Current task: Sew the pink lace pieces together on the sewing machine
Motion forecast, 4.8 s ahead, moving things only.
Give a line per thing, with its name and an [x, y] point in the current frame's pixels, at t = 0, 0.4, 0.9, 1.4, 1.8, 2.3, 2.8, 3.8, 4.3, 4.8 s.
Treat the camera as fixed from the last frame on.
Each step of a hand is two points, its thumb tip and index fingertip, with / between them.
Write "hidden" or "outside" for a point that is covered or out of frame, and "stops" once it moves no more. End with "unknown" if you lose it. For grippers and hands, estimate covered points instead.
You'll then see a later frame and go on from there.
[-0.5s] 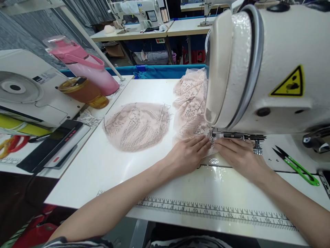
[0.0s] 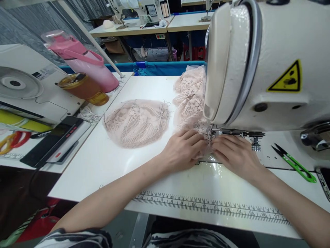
pink lace piece: [195, 134] [196, 135] [196, 132] [197, 130] [198, 128] [198, 128] [195, 127] [193, 127] stops
left hand: [201, 151]/[206, 144] [203, 152]/[201, 155] [204, 162]/[212, 140] [202, 162]/[213, 142] [201, 160]/[213, 143] [206, 161]/[213, 141] [207, 160]/[215, 140] [206, 151]/[206, 148] [204, 152]/[208, 144] [206, 155]/[213, 141]
right hand: [219, 149]/[214, 149] [210, 161]/[207, 162] [214, 162]/[208, 166] [213, 160]/[208, 163] [212, 161]/[206, 162] [217, 157]/[211, 160] [225, 153]/[215, 154] unknown

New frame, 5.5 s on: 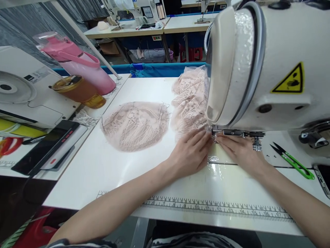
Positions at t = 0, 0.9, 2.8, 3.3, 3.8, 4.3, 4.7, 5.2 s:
pink lace piece: [193, 125] [194, 123] [192, 111] stops
pink lace piece: [135, 126] [135, 126] [140, 127] [108, 130] [130, 139] [203, 179] [203, 169] [200, 162]
left hand: [209, 154]/[214, 141] [207, 153]/[212, 139] [146, 128]/[150, 131] [76, 120]/[88, 129] [103, 142]/[105, 135] [208, 145]/[207, 142] [218, 162]/[219, 146] [215, 154]/[216, 140]
right hand: [222, 143]/[216, 141] [218, 151]/[213, 144] [228, 150]/[218, 149] unknown

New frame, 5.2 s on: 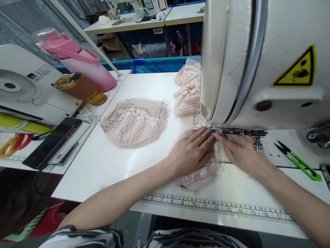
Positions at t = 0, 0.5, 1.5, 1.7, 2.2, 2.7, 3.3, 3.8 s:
pink lace piece: [199, 160] [199, 160] [199, 150] [203, 150] [195, 146] [194, 142] [193, 139] [196, 138]
right hand: [225, 143]/[214, 137] [228, 144]/[217, 136] [219, 168]/[219, 163] [220, 168]/[219, 162] [219, 167]/[213, 159] [222, 161]/[213, 161] [225, 158]/[213, 158] [224, 153]/[219, 150]

